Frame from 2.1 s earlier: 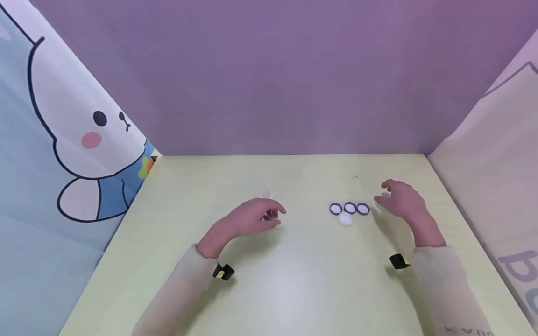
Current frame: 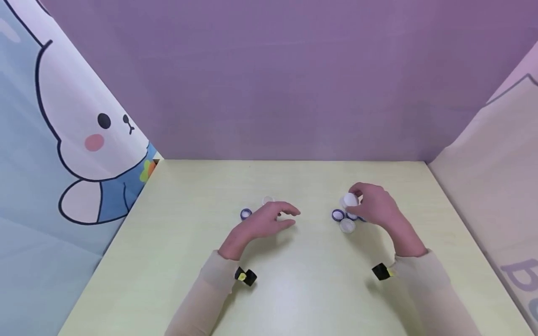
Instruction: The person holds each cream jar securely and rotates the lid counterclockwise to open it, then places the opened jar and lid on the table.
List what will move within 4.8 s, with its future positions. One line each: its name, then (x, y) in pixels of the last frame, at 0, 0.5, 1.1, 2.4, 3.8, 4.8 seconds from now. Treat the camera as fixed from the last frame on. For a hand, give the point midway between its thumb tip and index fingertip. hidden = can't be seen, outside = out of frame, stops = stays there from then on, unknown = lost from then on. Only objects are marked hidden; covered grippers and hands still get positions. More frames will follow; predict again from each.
white cream jar: (347, 203) (328, 211) (311, 224) (297, 222) stops
white jar lid: (351, 199) (332, 207) (317, 222) (305, 221) (302, 226) (302, 224)
left hand: (295, 218) (293, 217) (291, 219) (299, 224) stops
right hand: (348, 202) (330, 211) (312, 225) (300, 224) (300, 229) (304, 223)

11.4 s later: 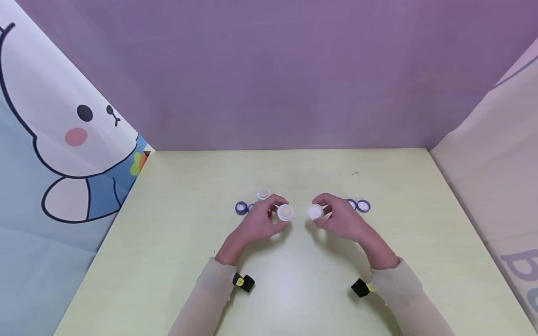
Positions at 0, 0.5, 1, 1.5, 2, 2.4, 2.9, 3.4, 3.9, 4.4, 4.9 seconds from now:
white cream jar: (285, 213) (281, 210) (274, 210) (262, 205) (253, 199) (252, 201) (254, 203) (251, 202) (248, 193) (248, 186) (250, 187)
white jar lid: (315, 212) (320, 212) (331, 212) (346, 215) (359, 215) (361, 215) (361, 215) (361, 217) (358, 218) hidden hidden
left hand: (287, 216) (282, 213) (276, 212) (264, 207) (255, 201) (254, 202) (255, 205) (254, 204) (250, 194) (250, 186) (250, 187)
right hand: (312, 214) (316, 214) (329, 214) (344, 215) (357, 215) (360, 215) (361, 216) (361, 216) (354, 204) (340, 196) (333, 196)

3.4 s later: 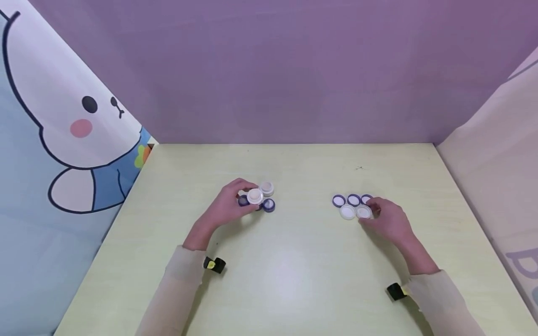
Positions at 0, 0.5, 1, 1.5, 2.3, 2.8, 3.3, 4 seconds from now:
white cream jar: (255, 197) (252, 188) (251, 180) (253, 182) stops
left hand: (257, 199) (253, 188) (253, 181) (254, 182) stops
right hand: (364, 212) (357, 200) (343, 192) (336, 192) (335, 196) stops

